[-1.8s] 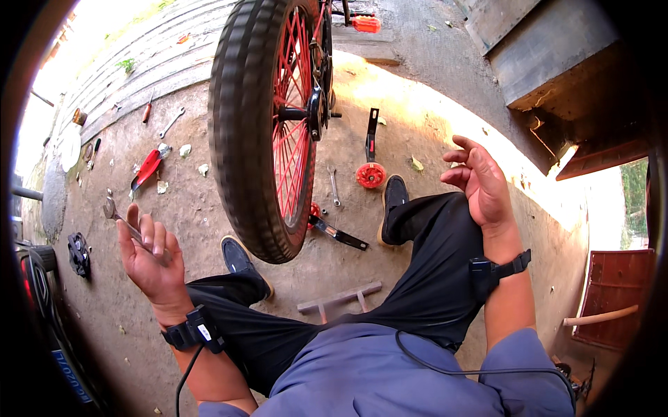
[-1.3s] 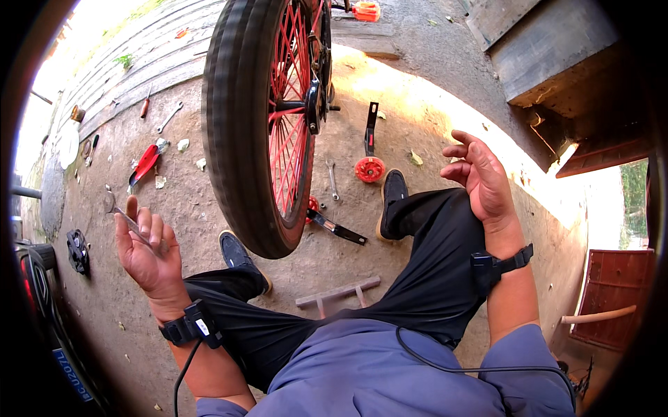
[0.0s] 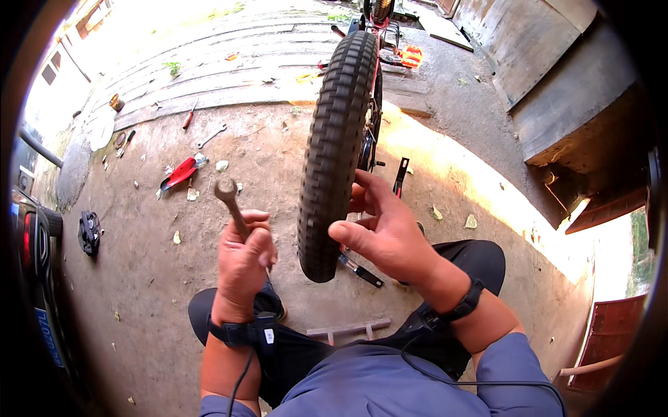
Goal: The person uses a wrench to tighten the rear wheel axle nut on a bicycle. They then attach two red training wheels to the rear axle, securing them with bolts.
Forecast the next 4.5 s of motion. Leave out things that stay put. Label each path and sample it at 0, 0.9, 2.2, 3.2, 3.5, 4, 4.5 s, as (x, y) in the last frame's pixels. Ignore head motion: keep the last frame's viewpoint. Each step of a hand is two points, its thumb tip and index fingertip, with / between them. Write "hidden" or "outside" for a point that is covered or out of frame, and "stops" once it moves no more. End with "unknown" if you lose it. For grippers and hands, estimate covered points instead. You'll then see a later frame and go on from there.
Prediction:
dark open-end wrench: (242, 227) (258, 230) (265, 224) (270, 220) stops
bicycle wheel with red spokes: (338, 156) (335, 157) (328, 153) (327, 148) stops
left hand: (259, 228)/(261, 213) (279, 243)/(284, 220) (275, 241)/(287, 214) (300, 258)/(293, 209) stops
right hand: (333, 233)/(341, 179) (356, 199)/(350, 186) (365, 128)/(360, 122) (359, 123)/(355, 118) (359, 124)/(355, 120) (359, 125)/(355, 122) (364, 136)/(372, 94)

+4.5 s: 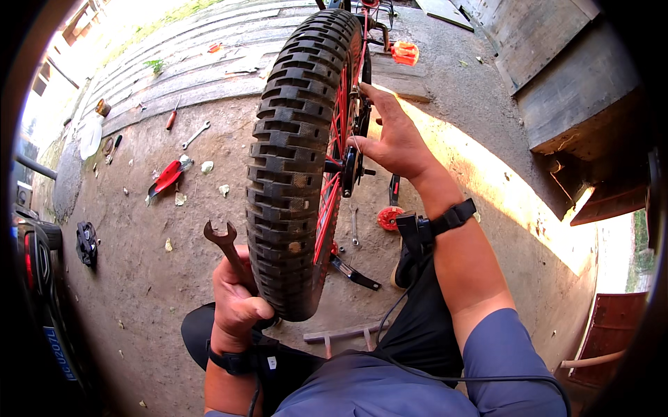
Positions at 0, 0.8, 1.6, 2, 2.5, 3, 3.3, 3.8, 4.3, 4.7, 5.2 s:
right hand: (353, 140)/(363, 87) (350, 129)/(358, 91) (348, 135)/(358, 89) (346, 130)/(357, 89) (347, 132)/(357, 89) (349, 132)/(357, 87) (347, 129)/(357, 92) (348, 136)/(356, 87) (359, 125)/(357, 90) (351, 107)/(361, 112) (349, 110)/(360, 117)

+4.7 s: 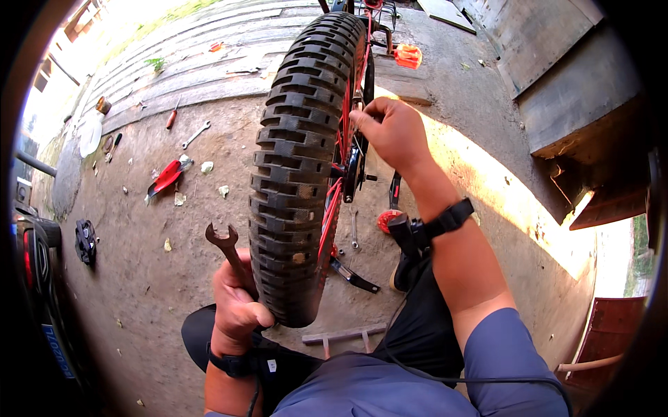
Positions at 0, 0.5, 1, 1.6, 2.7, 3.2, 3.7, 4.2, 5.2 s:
dark open-end wrench: (239, 267) (239, 264) (233, 259) (232, 259) (220, 256) (187, 270) (183, 270) (228, 250) (280, 213)
bicycle wheel with red spokes: (306, 169) (310, 169) (313, 168) (310, 169) (329, 178) stops
left hand: (273, 321)/(269, 245) (270, 317)/(270, 243) (273, 314)/(264, 237) (272, 311)/(258, 232) (215, 281)/(247, 235) (164, 258)/(189, 236) (160, 261)/(185, 239) (215, 244)/(238, 232) (280, 212)/(290, 211)
right hand: (354, 112)/(365, 117) (352, 114)/(363, 121) (354, 114)/(362, 124) (364, 125)/(362, 127) (366, 150)/(367, 129) (409, 168)/(405, 158) (412, 181)/(405, 168) (399, 183)/(396, 164) (385, 176)/(378, 172)

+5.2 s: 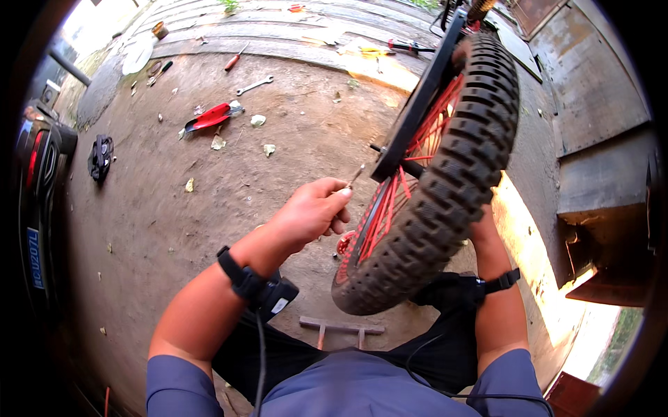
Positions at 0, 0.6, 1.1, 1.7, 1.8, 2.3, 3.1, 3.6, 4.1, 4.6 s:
dark open-end wrench: (345, 192) (373, 177) (379, 173) (378, 176) (379, 177) (374, 174) hidden hidden hidden hidden
left hand: (349, 191)/(353, 193) (378, 175)/(381, 183) (385, 173)/(381, 182) (382, 187)/(379, 177) (382, 188)/(380, 174) (370, 189)/(371, 172) (374, 179)/(367, 184) (368, 178)/(359, 191) (358, 178)/(361, 182) (369, 188)/(367, 188)
right hand: (451, 190)/(446, 184) (462, 197)/(460, 178) (459, 194)/(457, 177) (458, 195)/(457, 181) (458, 196)/(457, 182) (458, 194)/(457, 183) (454, 198)/(456, 189) stops

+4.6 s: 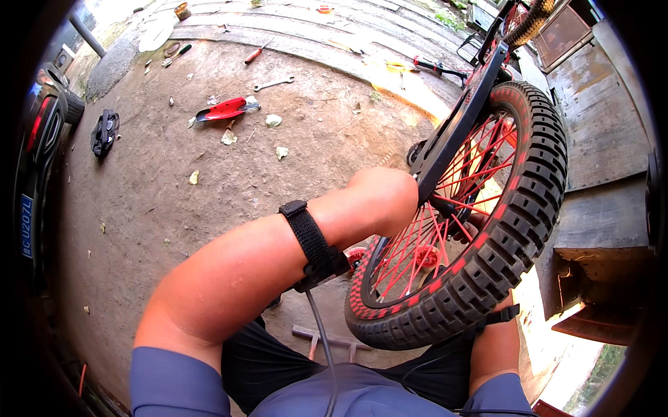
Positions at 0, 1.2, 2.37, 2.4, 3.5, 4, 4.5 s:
dark open-end wrench: hidden (403, 184) (471, 346) (490, 329) (458, 245) (439, 247) (436, 236)
bicycle wheel with red spokes: (457, 213) (457, 213) (457, 213) (457, 213) (440, 194) (454, 201) (443, 195)
left hand: (390, 212)/(387, 212) (382, 196)/(375, 194) (469, 364)/(475, 327) (467, 339)/(460, 287) (341, 339)/(362, 229) (408, 369)/(376, 232) (410, 345)/(379, 260)
right hand: (468, 230)/(466, 221) (462, 223)/(459, 213) (487, 352)/(458, 352) (493, 336)/(469, 330) (462, 239)/(450, 244) (443, 233)/(429, 242) (441, 224)/(427, 224)

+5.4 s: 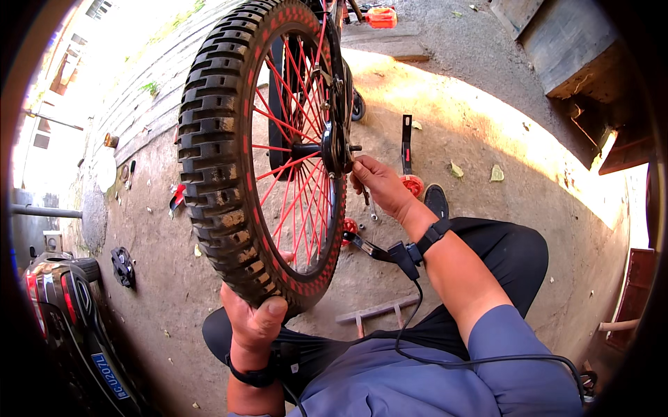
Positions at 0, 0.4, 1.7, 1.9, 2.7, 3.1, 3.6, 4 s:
dark open-end wrench: (360, 180) (358, 184) (353, 182) (353, 180) (406, 146) (465, 101) outside outside
bicycle wheel with red spokes: (267, 154) (268, 154) (276, 153) (273, 153) (296, 162) (321, 161) stops
left hand: (281, 305)/(265, 246) (283, 305)/(269, 249) (301, 300)/(284, 256) (298, 300)/(280, 255) (247, 297)/(249, 233) (192, 189)/(201, 175) (294, 163)/(301, 153) (302, 159)/(307, 147)
right hand: (353, 163)/(345, 173) (354, 163)/(343, 176) (358, 158)/(347, 176) (357, 158)/(345, 175) (400, 137)/(397, 144) (438, 102)/(428, 64) (285, 48)/outside (357, 6)/outside

